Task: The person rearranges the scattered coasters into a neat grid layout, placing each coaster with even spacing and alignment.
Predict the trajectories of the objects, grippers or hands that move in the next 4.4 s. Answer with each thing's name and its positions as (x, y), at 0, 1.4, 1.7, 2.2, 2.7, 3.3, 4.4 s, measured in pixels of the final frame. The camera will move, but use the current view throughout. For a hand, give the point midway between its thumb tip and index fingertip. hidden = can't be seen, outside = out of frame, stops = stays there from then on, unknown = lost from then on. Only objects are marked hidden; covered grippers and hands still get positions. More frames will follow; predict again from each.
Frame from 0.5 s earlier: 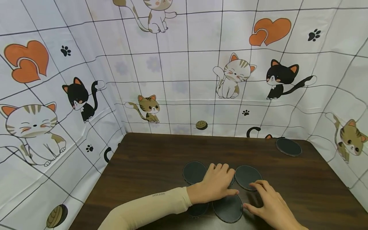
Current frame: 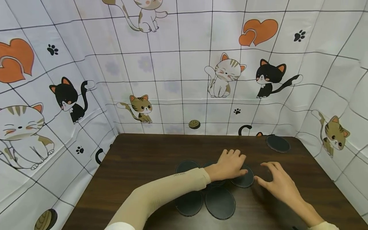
left hand: (247, 165) (272, 151) (274, 153) (271, 152) (268, 150) (267, 147) (265, 150)
right hand: (259, 171) (283, 153) (284, 151) (283, 151) (284, 149) (285, 149) (280, 151)

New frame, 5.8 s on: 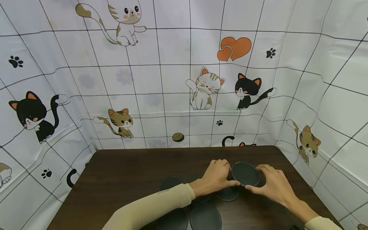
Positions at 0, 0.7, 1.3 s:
round black coaster: (246, 174) (238, 207) (239, 215)
left hand: (235, 178) (227, 212) (227, 220)
right hand: (252, 178) (245, 211) (246, 218)

